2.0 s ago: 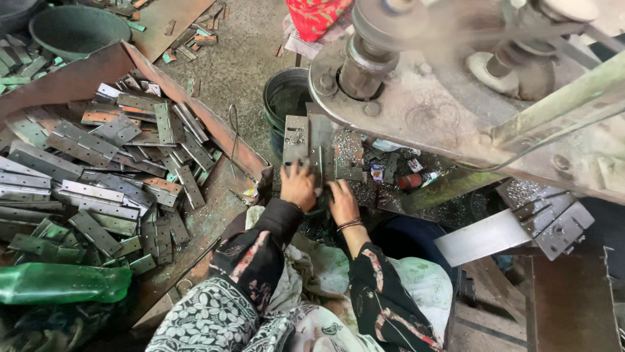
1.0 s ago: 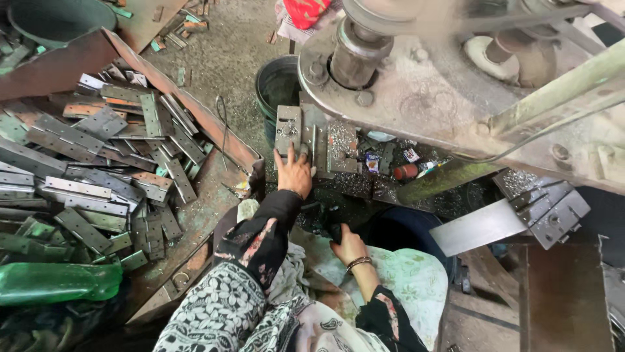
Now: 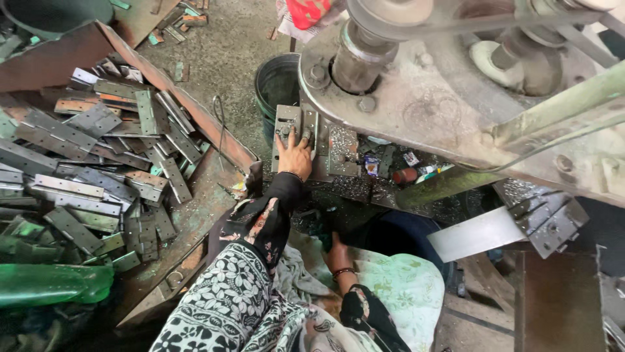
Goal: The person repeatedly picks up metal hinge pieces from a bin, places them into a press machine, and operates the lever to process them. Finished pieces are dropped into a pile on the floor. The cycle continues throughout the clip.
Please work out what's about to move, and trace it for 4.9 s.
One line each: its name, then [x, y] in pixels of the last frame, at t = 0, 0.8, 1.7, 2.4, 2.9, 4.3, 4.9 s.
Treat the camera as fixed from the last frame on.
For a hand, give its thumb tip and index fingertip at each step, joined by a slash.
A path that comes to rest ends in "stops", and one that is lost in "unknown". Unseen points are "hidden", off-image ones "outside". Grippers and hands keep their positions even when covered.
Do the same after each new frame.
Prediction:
lever with dark green wrapped handle: [325, 236] [325, 236] [329, 221] [329, 222] [326, 225] [324, 239] [326, 238]
steel hinge: [316, 132] [314, 121] [310, 116] [310, 116] [310, 116] [310, 116] hidden
steel hinge: hidden hidden [157, 166] [175, 174] [177, 172] [311, 154] [311, 138]
left hand: [310, 150]/[311, 139] [312, 152]/[305, 149] [172, 179]/[150, 167] [177, 179]/[144, 178] [182, 170]/[149, 169] [308, 176]/[302, 171] [309, 159]/[303, 158]

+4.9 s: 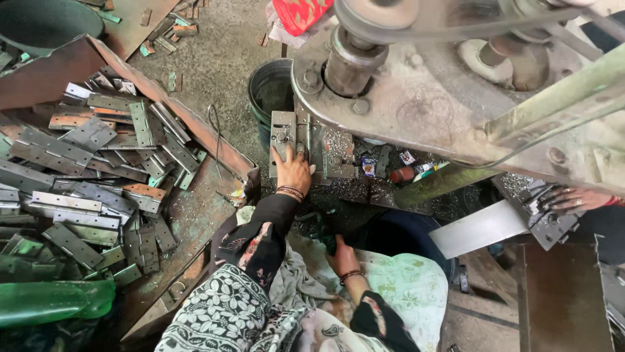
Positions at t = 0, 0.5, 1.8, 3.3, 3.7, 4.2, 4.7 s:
lever with dark green wrapped handle: [329, 240] [332, 237] [330, 239] [326, 241] [329, 239] [329, 240] [340, 253]
steel hinge: [310, 142] [309, 148] [311, 131] [309, 128] [312, 167] [305, 175] [335, 178]
left hand: [309, 163]/[302, 162] [313, 170]/[302, 167] [305, 151]/[305, 146] [304, 140]/[302, 135] [309, 191]/[299, 185] [308, 181]/[307, 174] [314, 164]/[321, 156]
right hand: [323, 250]/[335, 226] [323, 252]/[335, 237] [323, 247]/[334, 231] [321, 248]/[333, 223] [327, 254]/[336, 240] [325, 242]/[337, 229] [338, 186]/[344, 180]

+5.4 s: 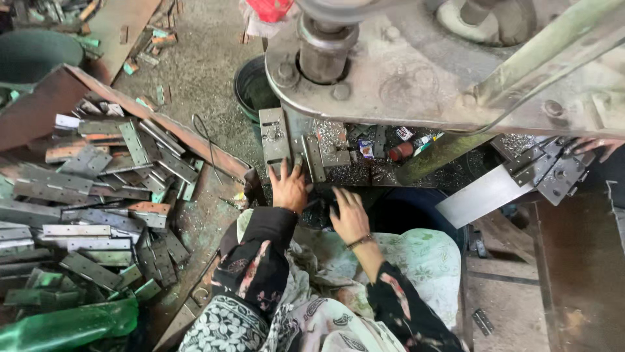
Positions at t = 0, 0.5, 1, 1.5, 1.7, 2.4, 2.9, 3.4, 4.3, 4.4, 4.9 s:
lever with dark green wrapped handle: [323, 212] [338, 230] [340, 226] [340, 224] [340, 229] [338, 230] [340, 223] [336, 229] [340, 210] stops
steel hinge: [311, 158] [308, 150] [306, 140] [306, 136] [307, 130] [306, 128] [302, 121] [302, 117] [294, 116] stops
left hand: [311, 186]/[302, 170] [302, 173]/[302, 164] [305, 161]/[299, 157] [307, 152]/[303, 149] [303, 147]/[302, 142] [304, 143]/[302, 139] [297, 134]/[296, 132] [303, 137]/[296, 131] [130, 239]/[102, 234] [107, 233]/[74, 229] [105, 215]/[42, 221]
right hand: [328, 207]/[333, 187] [334, 237]/[345, 215] [338, 240]/[346, 217] [332, 238]/[340, 220] [337, 234]/[345, 215] [335, 233]/[345, 211] [331, 240]/[341, 225] [329, 231]/[339, 214] [346, 225]/[355, 215] stops

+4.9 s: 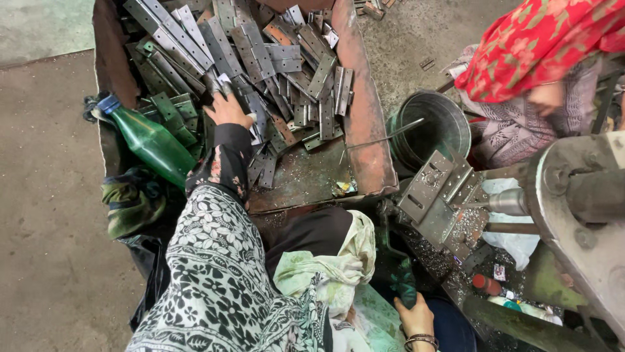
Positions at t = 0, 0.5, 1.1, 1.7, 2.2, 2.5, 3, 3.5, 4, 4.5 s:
steel hinge: hidden hidden [259, 163] [253, 167] [259, 164] [325, 168] [420, 246] [414, 262] [434, 237] [434, 222]
left hand: [261, 115]/[224, 78] [269, 145]/[254, 112] [266, 173]/[248, 151] [267, 167]/[240, 152] [273, 164]/[244, 140] [323, 170]/[317, 137] [407, 251]/[420, 223] [403, 255]/[416, 231] [413, 237]/[421, 215] [411, 238]/[414, 228]
right hand: [395, 299]/[407, 298] [394, 297]/[407, 297] [392, 299]/[406, 299] [389, 300]/[404, 295] [387, 300]/[403, 297] [386, 295]/[409, 287] [393, 290]/[428, 274] [413, 283]/[419, 268] [427, 273]/[432, 258] [380, 294]/[406, 275]

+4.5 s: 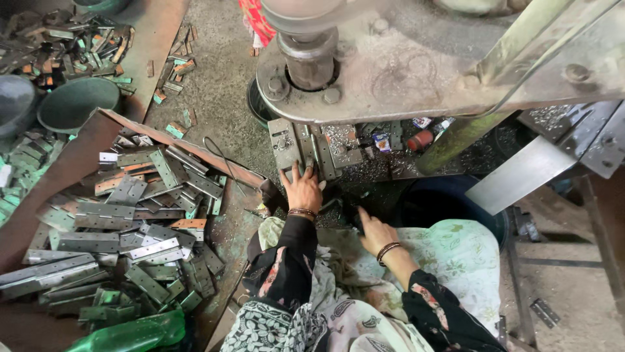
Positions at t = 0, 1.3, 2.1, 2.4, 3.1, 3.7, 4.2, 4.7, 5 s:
lever with dark green wrapped handle: [353, 217] [358, 224] [361, 222] [359, 225] [360, 222] [359, 206] [375, 239] [375, 239] [359, 228]
steel hinge: [318, 156] [316, 146] [315, 137] [316, 134] [324, 160] [317, 168] [333, 156] [324, 160] [320, 154]
left hand: [318, 182]/[315, 174] [314, 167]/[312, 157] [310, 144]/[308, 137] [306, 132]/[306, 124] [328, 190]/[319, 177] [318, 184]/[316, 171] [301, 161]/[291, 144] [331, 188]/[319, 174] [321, 181]/[316, 164]
right hand: [353, 234]/[354, 202] [357, 238]/[363, 213] [358, 240]/[363, 220] [356, 235]/[361, 211] [364, 241]/[367, 222] [355, 208]/[363, 187] [350, 170]/[357, 161] [347, 212]/[344, 183] [358, 237]/[361, 208]

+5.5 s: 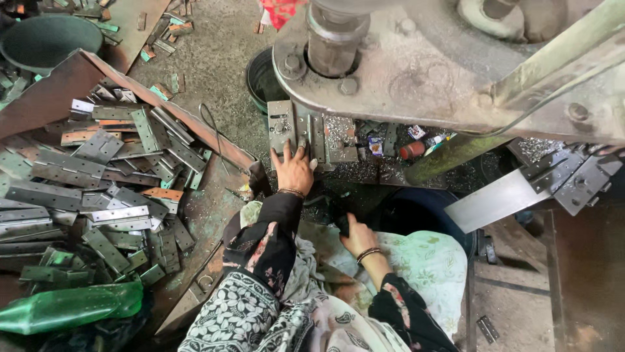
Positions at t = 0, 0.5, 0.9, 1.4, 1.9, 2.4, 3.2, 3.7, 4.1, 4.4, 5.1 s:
steel hinge: [312, 137] [313, 136] [313, 131] [311, 121] [310, 117] [308, 109] stops
brownish steel hinge: hidden hidden hidden hidden hidden hidden hidden [155, 198] [150, 196] [196, 184] [308, 149]
left hand: [314, 160]/[307, 155] [312, 158]/[306, 156] [312, 153]/[306, 148] [310, 142]/[310, 138] [308, 134]/[305, 133] [311, 145]/[306, 138] [152, 223]/[131, 218] [149, 194]/[151, 186] [167, 206]/[169, 199] [196, 199]/[199, 188] [302, 185]/[316, 164]
right hand: [337, 238]/[346, 215] [338, 236]/[347, 213] [334, 230]/[345, 208] [338, 233]/[348, 214] [337, 234]/[347, 219] [331, 233]/[343, 209] [343, 227]/[353, 209] [346, 224]/[355, 209] [344, 227]/[353, 209] [340, 232]/[351, 216] [342, 235]/[351, 218]

